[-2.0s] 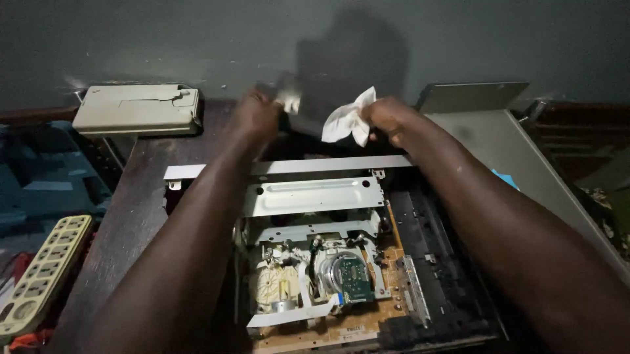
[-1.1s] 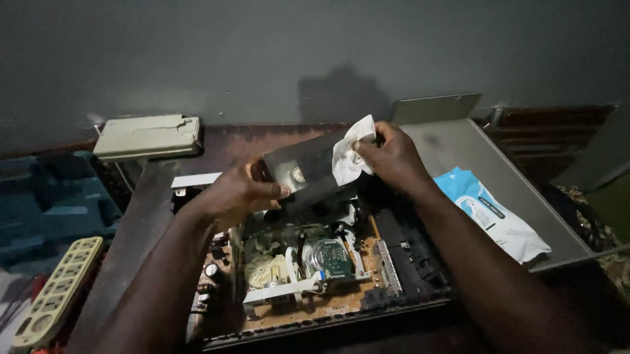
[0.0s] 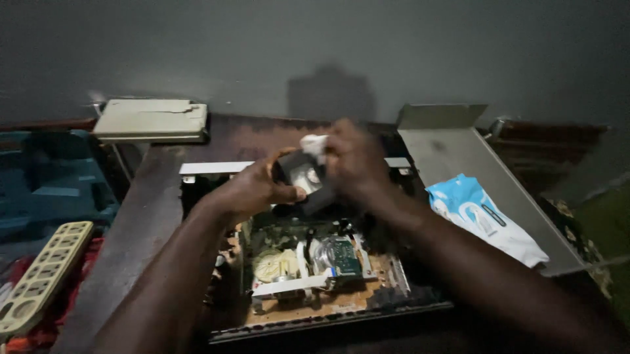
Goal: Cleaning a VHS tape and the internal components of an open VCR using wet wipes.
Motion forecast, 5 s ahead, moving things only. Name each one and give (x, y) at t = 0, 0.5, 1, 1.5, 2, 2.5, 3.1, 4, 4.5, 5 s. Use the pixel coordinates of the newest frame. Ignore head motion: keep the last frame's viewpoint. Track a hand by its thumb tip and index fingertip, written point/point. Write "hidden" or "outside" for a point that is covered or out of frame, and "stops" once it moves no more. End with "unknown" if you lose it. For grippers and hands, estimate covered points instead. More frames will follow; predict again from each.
black VHS tape: (323, 172) (334, 167) (331, 160) (329, 167) (331, 168) (332, 165) (327, 168) (351, 163) (350, 160) (349, 157)
crumpled white wet wipe: (314, 146) (350, 132) (311, 176) (342, 183) (367, 191) (298, 222) (304, 172) (395, 140) (293, 167) (403, 134)
left hand: (306, 193)/(299, 149) (305, 190)/(293, 151) (304, 188)/(291, 151) (287, 198)/(294, 183) (289, 193)/(295, 185) (296, 184)/(301, 153) (291, 186)/(292, 145) (302, 182)/(310, 151) (304, 203)/(301, 184) (313, 189)/(309, 168)
right hand: (326, 157)/(324, 151) (364, 136)/(360, 141) (331, 190)/(327, 192) (351, 193)/(343, 196) (378, 193)/(366, 176) (293, 231)/(305, 204) (320, 160)/(310, 151) (414, 143)/(408, 130) (311, 168)/(308, 163) (415, 138)/(407, 128)

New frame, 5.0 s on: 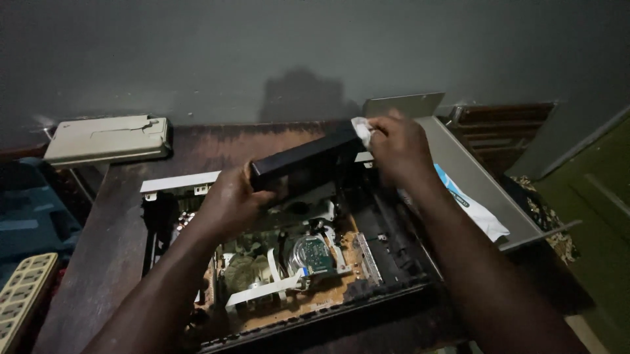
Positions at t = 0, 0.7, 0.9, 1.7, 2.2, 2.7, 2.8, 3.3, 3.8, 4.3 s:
black VHS tape: (310, 159) (308, 164) (306, 166) (309, 165) (301, 167) (314, 157) (312, 159) (303, 169) (286, 165) (299, 164)
crumpled white wet wipe: (362, 131) (380, 140) (376, 134) (264, 160) (322, 137) (242, 175) (256, 170) (356, 125) (344, 131) (365, 120)
left hand: (277, 194)/(273, 174) (286, 197)/(276, 183) (284, 200)/(278, 183) (274, 190)/(272, 191) (280, 203)/(279, 180) (280, 204)/(277, 191) (283, 203)/(279, 195) (284, 189)/(271, 178) (229, 158)/(222, 149) (254, 168)/(262, 178)
right hand: (374, 134)/(366, 125) (380, 140)/(375, 116) (372, 139)/(371, 116) (273, 167)/(282, 158) (330, 150)/(333, 147) (259, 184)/(247, 170) (271, 176)/(261, 167) (361, 132)/(356, 127) (348, 145)/(346, 134) (350, 133)/(361, 133)

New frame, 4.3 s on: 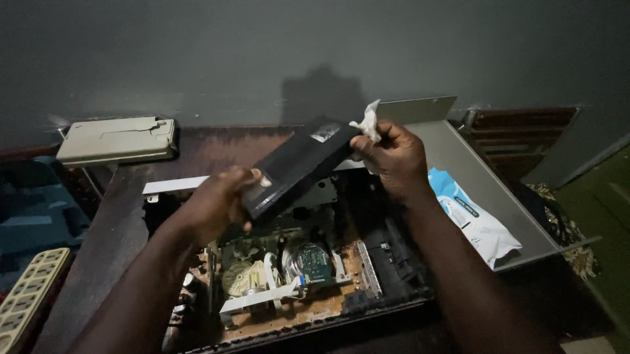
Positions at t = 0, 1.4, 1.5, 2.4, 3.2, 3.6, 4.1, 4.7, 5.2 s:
black VHS tape: (298, 167) (284, 164) (279, 166) (277, 167) (313, 156) (258, 197) (262, 228) (259, 266) (244, 289)
crumpled white wet wipe: (368, 123) (263, 220) (284, 228) (273, 161) (371, 126) (318, 147) (315, 187) (334, 243) (338, 296)
left hand: (252, 171)/(261, 181) (272, 166)/(279, 195) (265, 169)/(274, 198) (259, 161)/(273, 195) (267, 157)/(279, 174) (235, 213)/(248, 210) (239, 236)/(247, 215) (254, 270)/(260, 264) (247, 305)/(243, 318)
right hand: (352, 136)/(363, 137) (288, 231)/(268, 219) (302, 232)/(284, 218) (303, 177)/(281, 168) (389, 165)/(385, 143) (331, 178)/(331, 154) (327, 215)/(328, 193) (341, 272)/(338, 252) (333, 319)/(335, 305)

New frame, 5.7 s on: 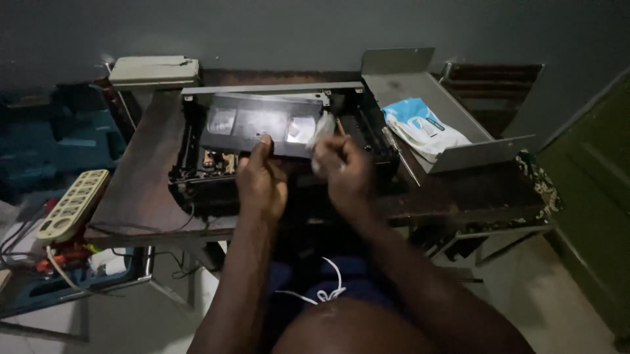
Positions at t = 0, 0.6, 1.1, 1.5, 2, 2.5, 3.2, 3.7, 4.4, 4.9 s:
black VHS tape: (262, 126) (270, 119) (269, 127) (274, 131) (272, 136) (296, 142) (317, 153) (310, 176) (316, 180) (311, 170)
crumpled white wet wipe: (322, 135) (316, 123) (355, 138) (356, 137) (336, 166) (339, 173) (303, 103) (277, 120) (292, 154) (304, 225)
left hand: (273, 131)/(265, 144) (285, 144)/(282, 143) (279, 138)/(277, 144) (273, 142)/(278, 146) (270, 154)/(270, 145) (268, 136)/(280, 143) (293, 140)/(316, 138) (266, 142)/(314, 126) (282, 146)/(306, 139) (274, 150)/(301, 133)
right hand: (321, 146)/(320, 146) (311, 135)/(316, 129) (372, 132)/(359, 130) (368, 131)/(358, 124) (337, 158)/(339, 156) (336, 163)/(338, 160) (303, 94)/(309, 94) (273, 124)/(280, 115) (292, 155)/(301, 145) (302, 239)/(305, 227)

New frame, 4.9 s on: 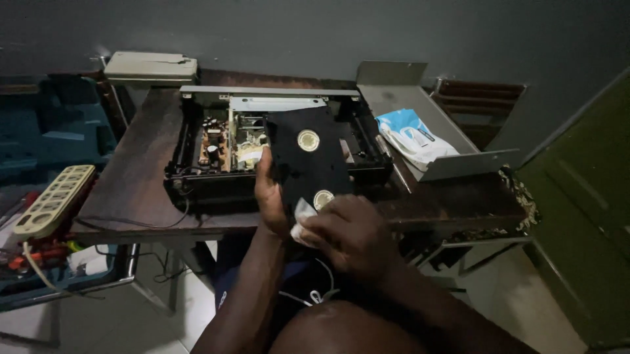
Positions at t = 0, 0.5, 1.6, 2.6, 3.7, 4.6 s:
black VHS tape: (311, 169) (325, 185) (316, 180) (287, 133) (296, 138) (294, 137)
crumpled white wet wipe: (304, 222) (306, 126) (350, 135) (316, 141) (328, 161) (295, 154)
left hand: (276, 147)/(303, 133) (290, 150)/(330, 139) (267, 163)/(310, 141) (249, 120)/(283, 94) (257, 128)/(291, 107) (256, 106)/(297, 98)
right hand: (302, 236)/(304, 225) (300, 136)/(308, 129) (355, 136)/(353, 127) (310, 163)/(310, 142) (339, 149)/(337, 144) (292, 171)/(291, 165)

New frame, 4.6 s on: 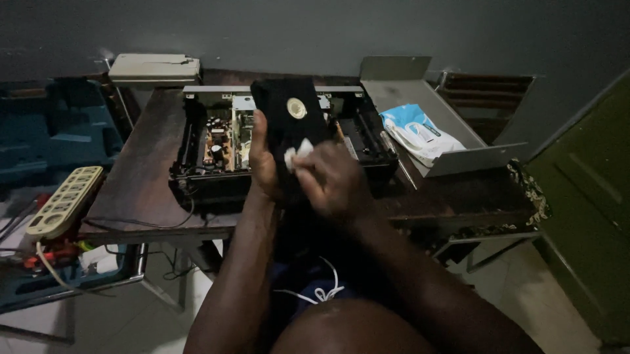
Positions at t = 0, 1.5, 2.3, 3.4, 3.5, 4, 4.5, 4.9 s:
black VHS tape: (297, 138) (306, 141) (295, 127) (279, 127) (279, 128) (280, 128) (287, 133) (287, 133)
crumpled white wet wipe: (298, 154) (286, 99) (354, 166) (302, 182) (315, 171) (316, 166) (373, 147) (364, 139)
left hand: (259, 107)/(299, 98) (279, 103)/(312, 106) (249, 116)/(288, 94) (249, 113)/(268, 96) (248, 113)/(269, 96) (247, 112)/(271, 96) (252, 121)/(276, 101) (251, 119)/(288, 104)
right hand: (296, 172)/(295, 166) (293, 106)/(294, 104) (362, 158)/(357, 152) (311, 182)/(314, 179) (320, 168)/(323, 167) (334, 165)/(331, 160) (381, 137)/(367, 134) (378, 140)/(381, 120)

